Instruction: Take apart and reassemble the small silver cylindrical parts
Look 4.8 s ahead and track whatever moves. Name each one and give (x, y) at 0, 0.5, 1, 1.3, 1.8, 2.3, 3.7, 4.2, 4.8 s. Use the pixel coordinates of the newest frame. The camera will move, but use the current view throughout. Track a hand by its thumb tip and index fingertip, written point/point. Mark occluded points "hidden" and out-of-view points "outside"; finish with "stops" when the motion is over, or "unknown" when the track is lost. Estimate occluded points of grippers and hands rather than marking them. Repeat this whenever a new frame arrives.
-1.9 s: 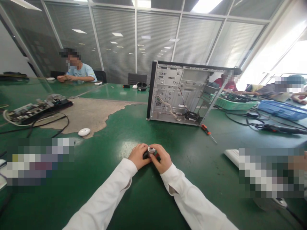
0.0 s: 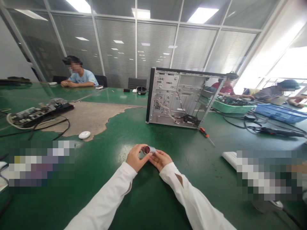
left hand: (150, 154)/(148, 147) (150, 155)/(150, 146) (151, 157)/(154, 147) (152, 158)/(154, 147) (152, 157)/(155, 148) (151, 156)/(153, 149) (149, 160)/(153, 150) (152, 162)/(155, 150) (149, 157)/(150, 149)
right hand: (155, 152)/(156, 151) (155, 151)/(155, 152) (156, 151)/(154, 150) (156, 151)/(154, 150) (157, 152)/(155, 147) (156, 153)/(156, 144) (151, 160)/(151, 149) (154, 155)/(151, 153) (161, 149)/(159, 148)

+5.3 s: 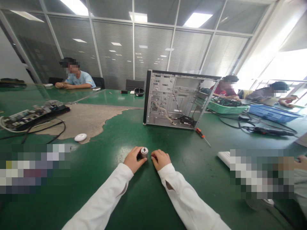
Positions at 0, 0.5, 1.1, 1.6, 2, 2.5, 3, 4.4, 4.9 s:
small silver cylinder: (144, 153) (144, 153) (144, 153) (147, 162) (147, 171) outside outside outside outside
left hand: (145, 159)/(146, 150) (145, 159)/(146, 150) (146, 159)/(147, 150) (147, 167)/(152, 157) (147, 168)/(152, 160) (147, 165)/(151, 159) (146, 165)/(150, 159) (145, 161)/(147, 154) (145, 161)/(148, 154)
right hand: (153, 158)/(152, 156) (154, 158)/(152, 156) (154, 159)/(152, 151) (150, 164)/(149, 153) (153, 170)/(152, 157) (254, 228)/(272, 213) (254, 210)/(281, 202) unknown

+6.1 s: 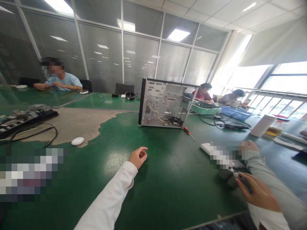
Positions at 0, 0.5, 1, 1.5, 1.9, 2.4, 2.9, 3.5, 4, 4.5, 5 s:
small silver cylinder: (225, 174) (227, 174) (204, 165) (152, 154) (141, 151) (143, 151) (146, 151) (147, 150) stops
left hand: (146, 156)/(148, 150) (146, 157)/(149, 151) (146, 157)/(149, 151) (145, 158)/(147, 149) (140, 155)/(144, 146) (146, 155)/(145, 143) (145, 156)/(147, 145) stops
right hand: (239, 181)/(239, 173) (229, 173)/(222, 167) (208, 166)/(202, 162) (155, 160)/(149, 149) (144, 159)/(144, 144) (148, 158)/(143, 145) (146, 155)/(144, 146) (149, 147)/(152, 144) (151, 145)/(153, 144) (150, 145)/(150, 146) (150, 144)/(146, 148)

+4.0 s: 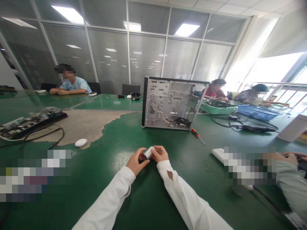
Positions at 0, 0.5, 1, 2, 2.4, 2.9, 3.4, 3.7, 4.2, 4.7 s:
left hand: (148, 161)/(147, 150) (147, 158)/(145, 150) (146, 158)/(147, 150) (147, 158)/(148, 151) (147, 157)/(148, 151) (147, 157)/(147, 151) (146, 156)/(147, 150) (147, 158)/(147, 150) (146, 158)/(147, 150) (145, 160)/(147, 156)
right hand: (152, 149)/(155, 148) (151, 150)/(151, 150) (150, 149)/(146, 152) (151, 150)/(149, 154) (153, 149)/(150, 153) (151, 148)/(148, 153) (152, 147)/(148, 151) (151, 150)/(151, 150) (147, 157)/(150, 148) (145, 159)/(146, 150)

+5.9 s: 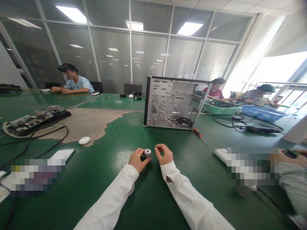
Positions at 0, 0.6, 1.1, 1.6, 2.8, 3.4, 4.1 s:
small silver cylinder: (147, 154) (146, 153) (146, 153) (155, 163) (259, 197) stops
left hand: (150, 158)/(149, 153) (149, 157)/(147, 151) (148, 159)/(146, 150) (152, 169)/(157, 161) (155, 165)/(158, 165) (150, 159)/(153, 159) (150, 160)/(153, 159)
right hand: (157, 149)/(155, 147) (158, 153)/(157, 153) (161, 161)/(160, 155) (156, 171)/(157, 155) (218, 195)/(215, 181) (157, 162)/(152, 159) (269, 190)/(272, 187)

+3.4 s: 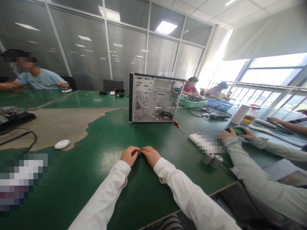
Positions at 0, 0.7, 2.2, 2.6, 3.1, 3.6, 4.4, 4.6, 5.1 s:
small silver cylinder: (208, 158) (208, 158) (162, 149) (136, 148) (137, 147) stops
left hand: (138, 152)/(141, 151) (138, 152)/(140, 151) (137, 152)/(140, 151) (135, 153)/(137, 141) (136, 155)/(136, 144) (133, 155)/(135, 145) (130, 152)/(133, 145) stops
right hand: (145, 153)/(139, 152) (220, 156)/(222, 154) (161, 152)/(159, 147) (136, 150)/(134, 145) (142, 154)/(140, 140) (140, 152)/(136, 144) (139, 155)/(140, 138) (141, 156)/(140, 138) (139, 157)/(137, 140)

